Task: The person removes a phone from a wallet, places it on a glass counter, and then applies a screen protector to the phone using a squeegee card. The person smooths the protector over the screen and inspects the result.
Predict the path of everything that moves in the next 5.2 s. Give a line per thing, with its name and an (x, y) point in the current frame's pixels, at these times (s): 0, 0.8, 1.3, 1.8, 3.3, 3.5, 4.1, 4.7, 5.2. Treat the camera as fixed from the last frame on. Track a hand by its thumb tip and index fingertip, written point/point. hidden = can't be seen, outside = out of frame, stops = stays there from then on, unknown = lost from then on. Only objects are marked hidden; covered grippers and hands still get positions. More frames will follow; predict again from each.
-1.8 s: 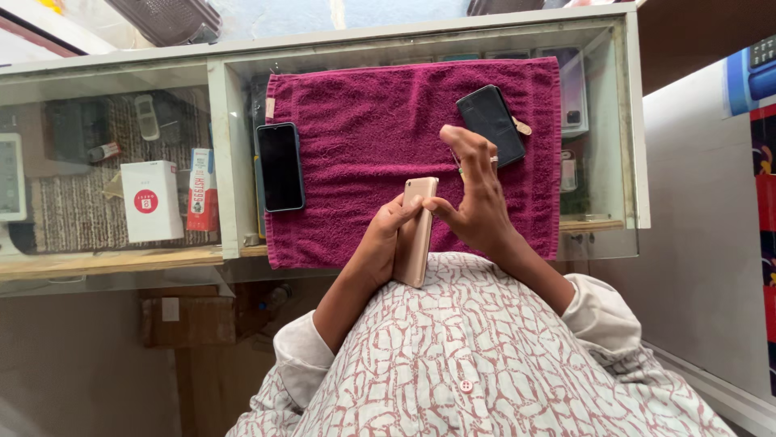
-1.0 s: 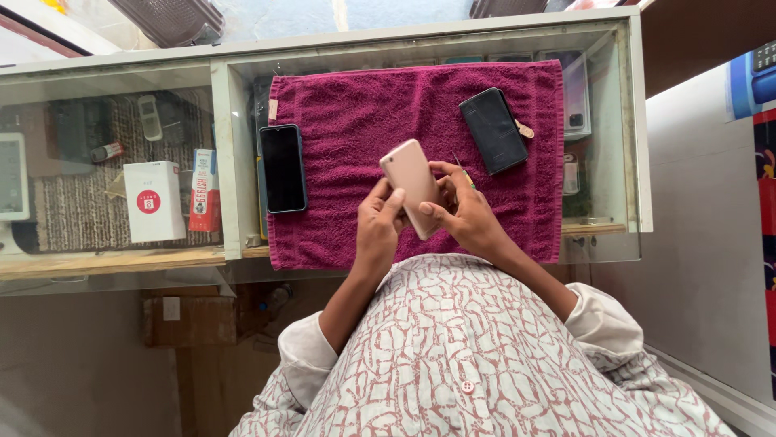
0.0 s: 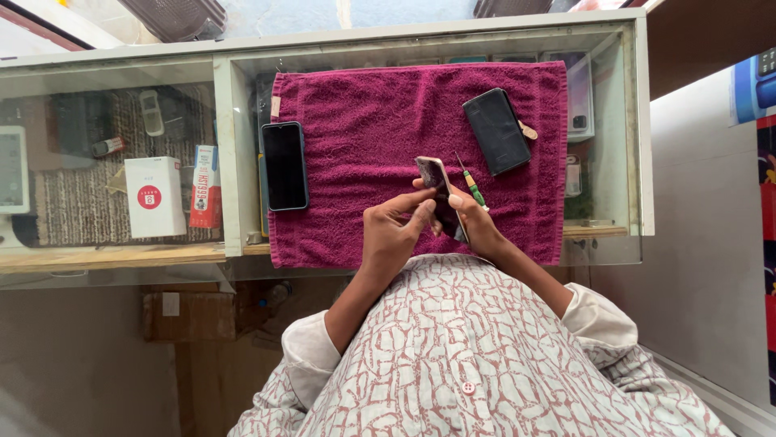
gold smartphone with cracked screen: (443, 200) (443, 183) (429, 170) (419, 171) (426, 177) stops
left hand: (431, 203)/(434, 189) (396, 198)/(398, 191) (391, 213)/(392, 208) (381, 208)/(384, 202) (399, 199)/(400, 193) stops
right hand: (453, 196)/(418, 183) (461, 167)/(413, 174) (451, 157)/(403, 164) (439, 157)/(394, 162) (443, 161)/(399, 170) stops

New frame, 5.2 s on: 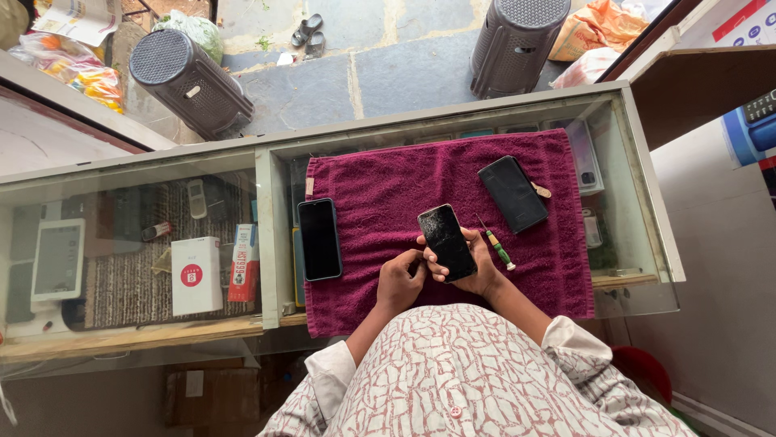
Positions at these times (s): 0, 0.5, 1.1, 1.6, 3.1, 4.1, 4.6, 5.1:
gold smartphone with cracked screen: (447, 243) (447, 242) (446, 242) hidden (442, 242) (422, 250) stops
left hand: (426, 261)/(427, 257) (425, 262)/(426, 257) (425, 261)/(426, 257) (425, 261)/(425, 257) (422, 259)/(425, 252) (412, 251)/(416, 247) stops

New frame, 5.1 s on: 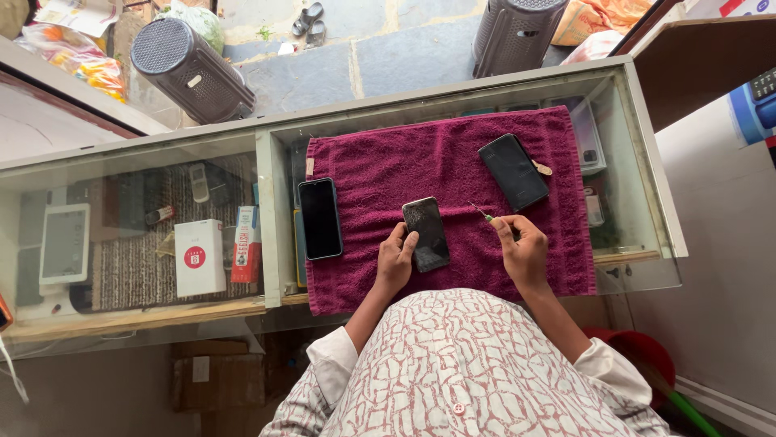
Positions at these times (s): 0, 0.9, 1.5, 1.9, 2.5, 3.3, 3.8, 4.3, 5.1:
green and yellow screwdriver: (492, 221) (504, 215) (561, 191) (577, 190) (543, 188) (528, 194) (531, 185) (528, 184) (531, 171)
right hand: (495, 220)/(497, 225) (503, 217)/(498, 214) (555, 191)/(551, 190) (560, 188)/(570, 184) (505, 202)/(546, 192) (508, 194)/(549, 181) (507, 207)/(549, 183) (507, 208)/(535, 193) (508, 200)/(541, 180)

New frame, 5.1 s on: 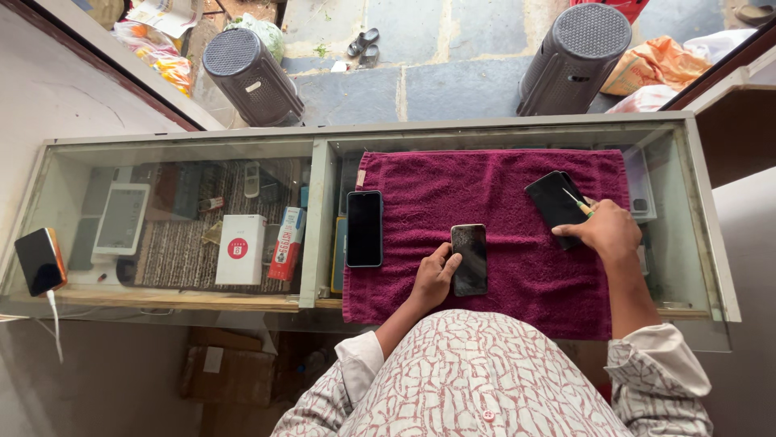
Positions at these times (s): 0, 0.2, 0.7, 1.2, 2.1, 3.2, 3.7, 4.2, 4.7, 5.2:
gold smartphone with cracked screen: (469, 260) (469, 258) (440, 232) (479, 238) (487, 237) (484, 234) (489, 236) (487, 257) (492, 247) (473, 239)
green and yellow screwdriver: (584, 208) (578, 211) (492, 243) (582, 229) (577, 235) stops
black wallet phone case: (560, 208) (562, 209) (477, 237) (466, 240) (465, 241) (463, 238) (474, 240) (480, 266) (473, 261) (453, 251)
left hand: (459, 254)/(461, 254) (457, 253)/(459, 253) (424, 232)/(434, 231) (467, 233)/(470, 236) (485, 238)/(468, 254) (472, 234)/(468, 245) (458, 210)/(445, 198) (466, 220)/(471, 230) (420, 219)/(447, 234) (451, 231)/(482, 219)
right hand: (555, 233)/(591, 219) (558, 231)/(578, 218) (477, 251)/(484, 248) (578, 237)/(588, 230) (497, 249)/(514, 236) (489, 246)/(497, 230) (507, 248)/(506, 226) (507, 254)/(495, 233) (520, 242)/(508, 222) (498, 250)/(500, 219)

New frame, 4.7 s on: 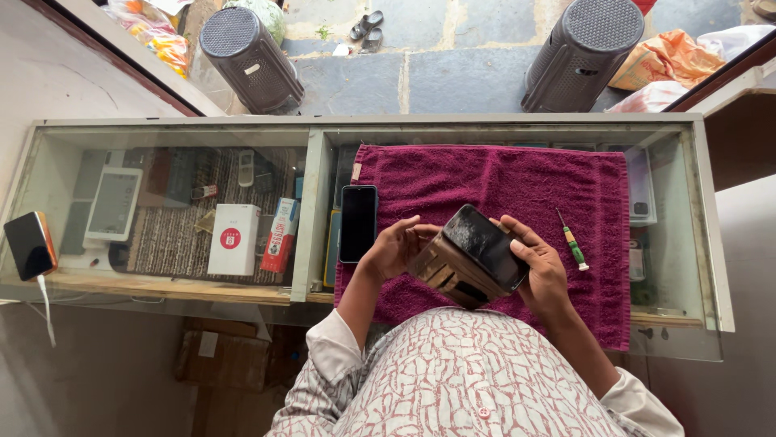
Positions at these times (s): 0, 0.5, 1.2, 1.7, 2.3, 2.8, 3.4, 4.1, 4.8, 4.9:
gold smartphone with cracked screen: (486, 246) (467, 238) hidden hidden hidden hidden hidden hidden hidden hidden
green and yellow screwdriver: (572, 243) (572, 243) (572, 243) (572, 243) (565, 239) (484, 238) stops
black wallet phone case: (467, 260) (447, 249) (446, 242) (446, 246) (438, 260) (426, 277) (385, 289) (272, 314) (182, 294) (164, 283)
left hand: (415, 216)/(442, 231) (445, 229)/(477, 218) (445, 226)/(454, 228) (454, 236)/(455, 235) (445, 251)/(447, 247) (432, 268)/(435, 263) (387, 283)/(387, 271) (260, 314)/(273, 299) (156, 309)/(166, 305) (127, 301)/(137, 302)
right hand: (514, 242)/(503, 222) (492, 250)/(495, 218) (469, 269)/(464, 237) (538, 248)/(560, 225) (573, 250)/(577, 230) (490, 254)/(493, 232) (409, 305)/(408, 281) (282, 326)/(285, 318) (188, 302)/(195, 293) (171, 292)/(179, 285)

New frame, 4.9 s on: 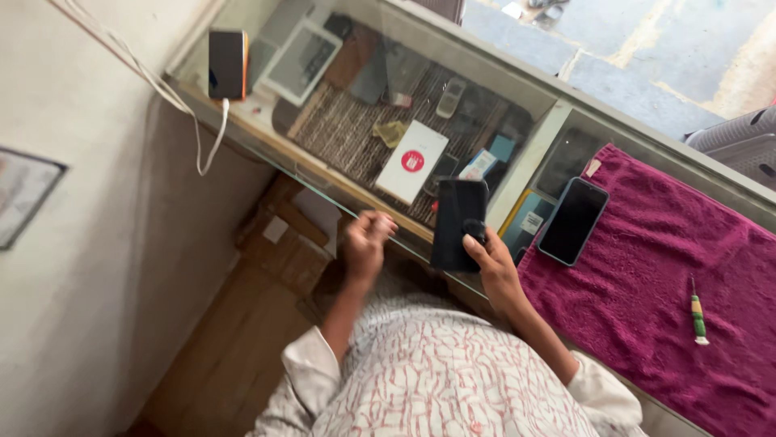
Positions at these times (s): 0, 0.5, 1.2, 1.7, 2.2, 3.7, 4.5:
black wallet phone case: (460, 225) (411, 191) (400, 172) (401, 164) (406, 131) (426, 125) (389, 156)
white charging cable: (218, 140) (232, 152) (243, 187) (243, 206) (296, 219) (311, 210) (347, 226)
left hand: (384, 217)/(389, 221) (241, 134)/(230, 133) (242, 125)/(238, 128) (261, 137)/(259, 136) (349, 158)/(356, 152) (376, 165)/(371, 161) (360, 164)/(365, 162)
right hand: (468, 238)/(460, 231) (415, 200)/(411, 195) (400, 178)/(399, 172) (400, 169)/(400, 161) (411, 137)/(392, 142) (409, 140)/(415, 135) (385, 166)/(391, 169)

